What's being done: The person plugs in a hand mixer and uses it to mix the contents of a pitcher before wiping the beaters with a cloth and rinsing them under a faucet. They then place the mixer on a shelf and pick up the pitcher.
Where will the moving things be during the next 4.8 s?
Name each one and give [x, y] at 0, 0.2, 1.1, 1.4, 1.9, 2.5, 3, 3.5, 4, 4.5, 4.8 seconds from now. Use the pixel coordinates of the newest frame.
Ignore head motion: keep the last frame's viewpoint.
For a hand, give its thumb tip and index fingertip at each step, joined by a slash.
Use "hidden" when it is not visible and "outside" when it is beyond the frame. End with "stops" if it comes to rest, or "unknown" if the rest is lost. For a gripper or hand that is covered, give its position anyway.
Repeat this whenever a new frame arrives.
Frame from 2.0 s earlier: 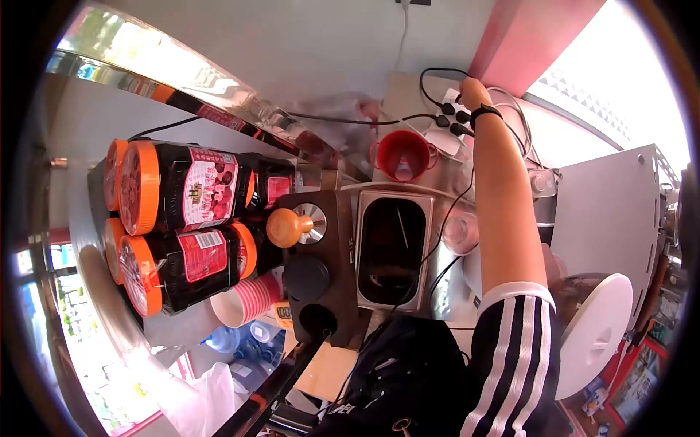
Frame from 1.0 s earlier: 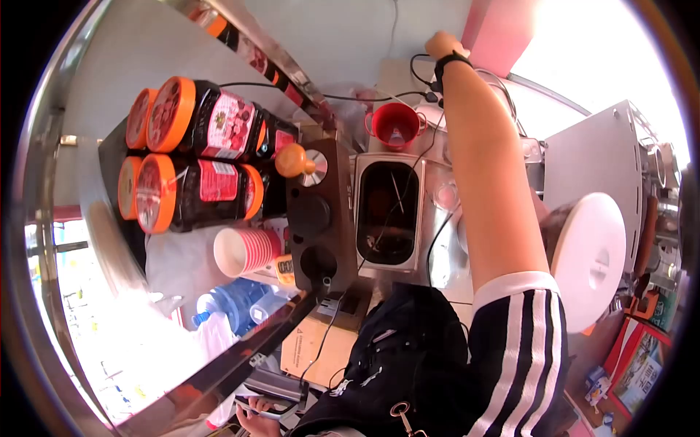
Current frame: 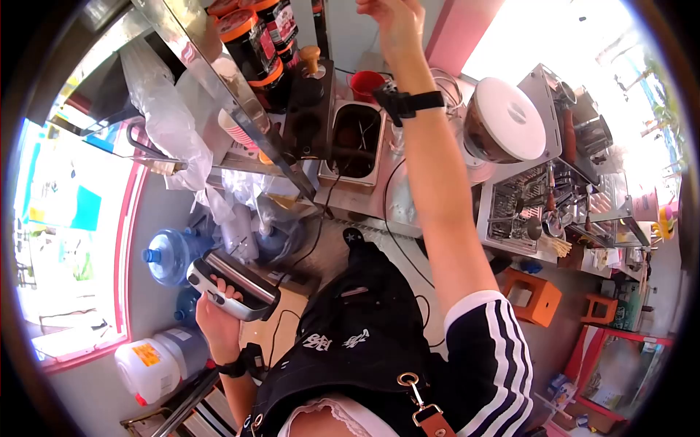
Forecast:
silver and black hand mixer: [235, 284] [247, 291] [317, 334] [364, 302] [384, 300] [396, 340] [454, 306] [503, 217] [450, 219] [440, 210] [456, 211]
plastic pitcher of egg mixture: hidden hidden outside outside outside outside [312, 376] [362, 233] [402, 194] stops
left hand: [204, 289]/[213, 276] [216, 296]/[226, 283] [316, 378]/[307, 350] [324, 428]/[317, 426] outside outside [300, 409]/[309, 407] [328, 253]/[337, 258] [371, 201]/[376, 212] [392, 204]/[394, 220] [401, 211]/[403, 220]
right hand: outside outside [344, 311]/[337, 305] [387, 287]/[364, 286] [406, 294]/[380, 281] [446, 338]/[415, 336] [531, 304]/[489, 295] [576, 239]/[537, 240] [499, 219]/[475, 228] [471, 203]/[462, 214] [484, 195]/[475, 211]

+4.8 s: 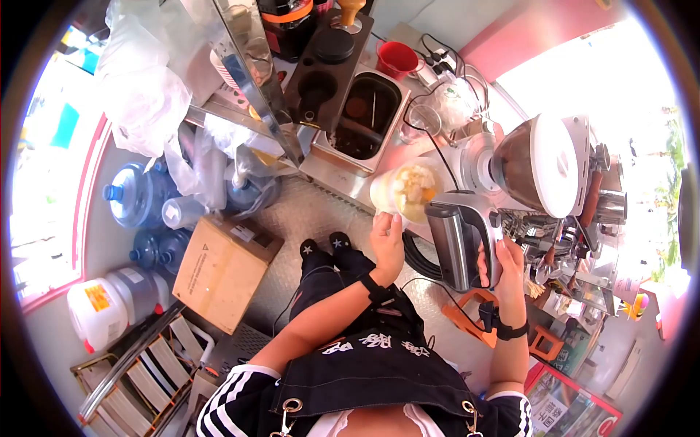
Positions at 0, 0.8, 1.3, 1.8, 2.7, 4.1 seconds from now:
silver and black hand mixer: [463, 240] [461, 245] [463, 254] [470, 256] [464, 250] [480, 232]
clear plastic cup: outside outside outside outside [274, 379] [386, 197]
left hand: [397, 213]/[397, 223] [329, 261]/[322, 254] [315, 408]/[313, 409] outside [288, 378]/[252, 383] [389, 220]/[403, 166]
right hand: [500, 237]/[482, 247] [496, 238]/[480, 247] [451, 228]/[441, 239] [500, 239]/[486, 251] [485, 244]/[483, 251] [501, 256]/[498, 251]

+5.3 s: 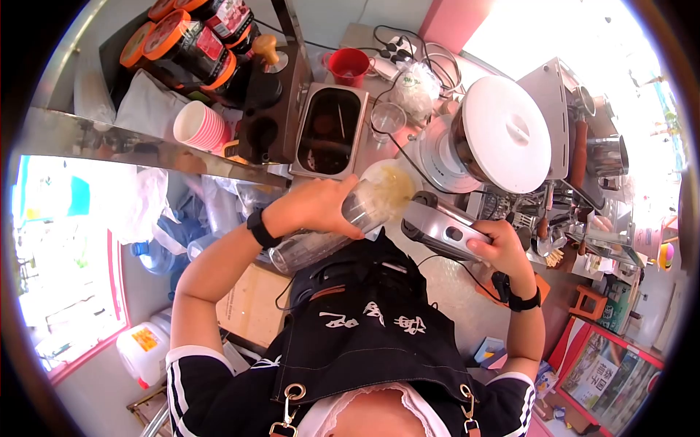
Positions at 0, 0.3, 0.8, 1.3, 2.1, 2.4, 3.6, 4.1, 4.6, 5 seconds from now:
silver and black hand mixer: [443, 227] [442, 229] [437, 233] [438, 233] [432, 225] [412, 230] [408, 218] [417, 212] [411, 212] [403, 213]
clear plastic cup: [331, 227] [328, 234] [326, 248] [329, 252] [397, 261] [394, 267] [275, 408] outside [300, 432] [291, 430]
left hand: [360, 233]/[352, 183] [360, 232]/[349, 183] [367, 204]/[356, 205] [328, 278]/[342, 227] [414, 273]/[395, 234] [413, 272]/[397, 235] [293, 391]/[278, 401] [292, 426]/outside [295, 416]/[307, 432] [362, 275]/[345, 256]
right hand: [466, 241]/[473, 239] [465, 243]/[472, 240] [463, 246]/[469, 243] [464, 232]/[470, 239] [457, 193]/[456, 214] [436, 194]/[436, 219] [411, 183]/[418, 202] [433, 174]/[428, 198] [430, 170]/[423, 195] [419, 171]/[415, 198]

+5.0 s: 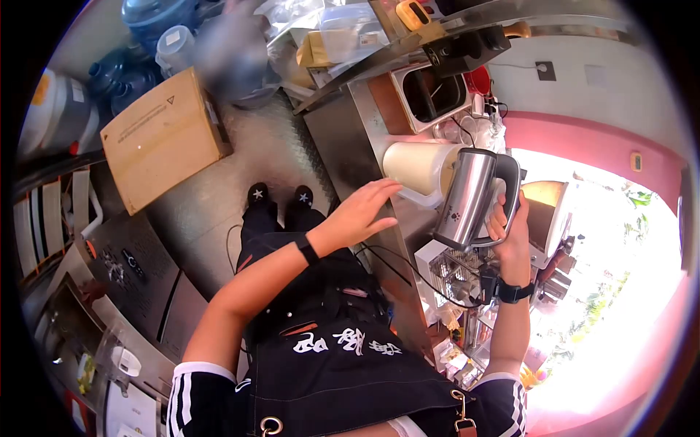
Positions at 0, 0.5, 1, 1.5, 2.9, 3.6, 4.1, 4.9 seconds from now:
silver and black hand mixer: [476, 199] [476, 196] [477, 194] [488, 219] [473, 194] [489, 208] [474, 210] [471, 197]
left hand: [390, 215]/[394, 184] [426, 206]/[425, 195] stops
right hand: [522, 188]/[504, 198] [520, 178]/[503, 195] [522, 178]/[504, 197] [530, 199]/[512, 224] [519, 173]/[507, 194] [526, 192]/[508, 215] [513, 194]/[495, 209] [519, 163]/[507, 193]

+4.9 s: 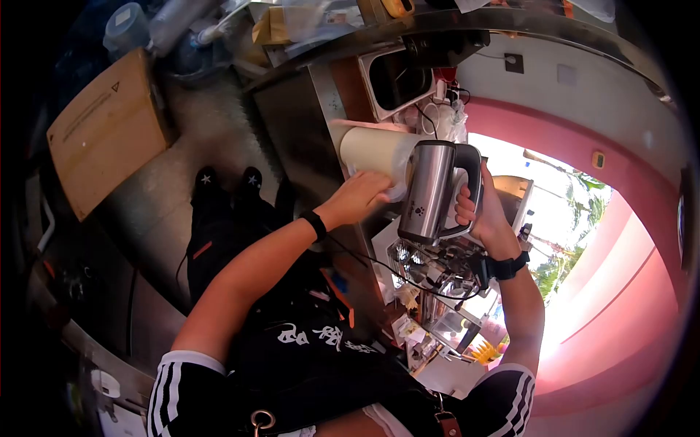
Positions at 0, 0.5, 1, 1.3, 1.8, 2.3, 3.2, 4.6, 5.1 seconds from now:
silver and black hand mixer: [437, 192] [444, 203] [447, 209] [446, 203] [456, 221] [442, 206] [448, 207] [436, 200] [441, 209]
right hand: [488, 162]/[474, 192] [489, 176]/[472, 208] [494, 184]/[474, 213] [493, 185]/[471, 212] [505, 206]/[480, 230] [490, 192]/[467, 217] [499, 193]/[474, 216] [486, 175]/[466, 205] [492, 175]/[474, 207]

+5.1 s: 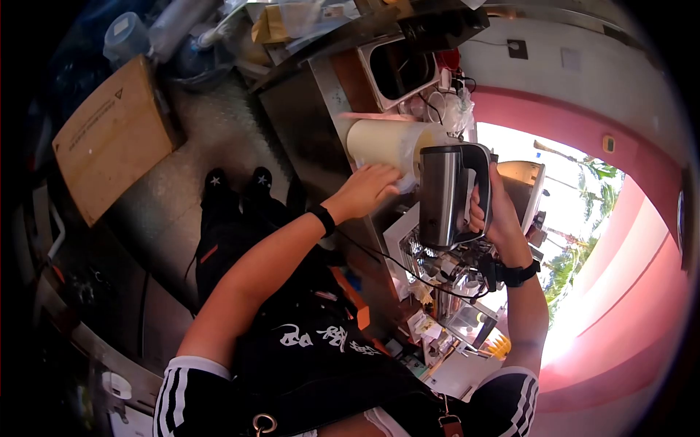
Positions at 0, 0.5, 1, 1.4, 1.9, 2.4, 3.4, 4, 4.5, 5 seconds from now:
silver and black hand mixer: [451, 197] [447, 181] [448, 187] [450, 191] [474, 200] [462, 187] [470, 209] [473, 188] [464, 180] [443, 183]
left hand: [400, 189]/[395, 178] [399, 188]/[396, 177] [399, 188]/[397, 178] [399, 188]/[397, 176] [400, 188]/[398, 176] [400, 186]/[398, 175] [401, 188]/[398, 176] [411, 207]/[407, 193] [416, 208]/[413, 191] [410, 210]/[414, 190]
right hand: [502, 158]/[485, 193] [498, 150]/[482, 177] [500, 156]/[482, 187] [503, 161]/[483, 191] [521, 173]/[500, 201] [511, 171]/[486, 198] [517, 183]/[495, 210] [527, 174]/[501, 200] [517, 162]/[495, 186] [500, 159]/[482, 184]

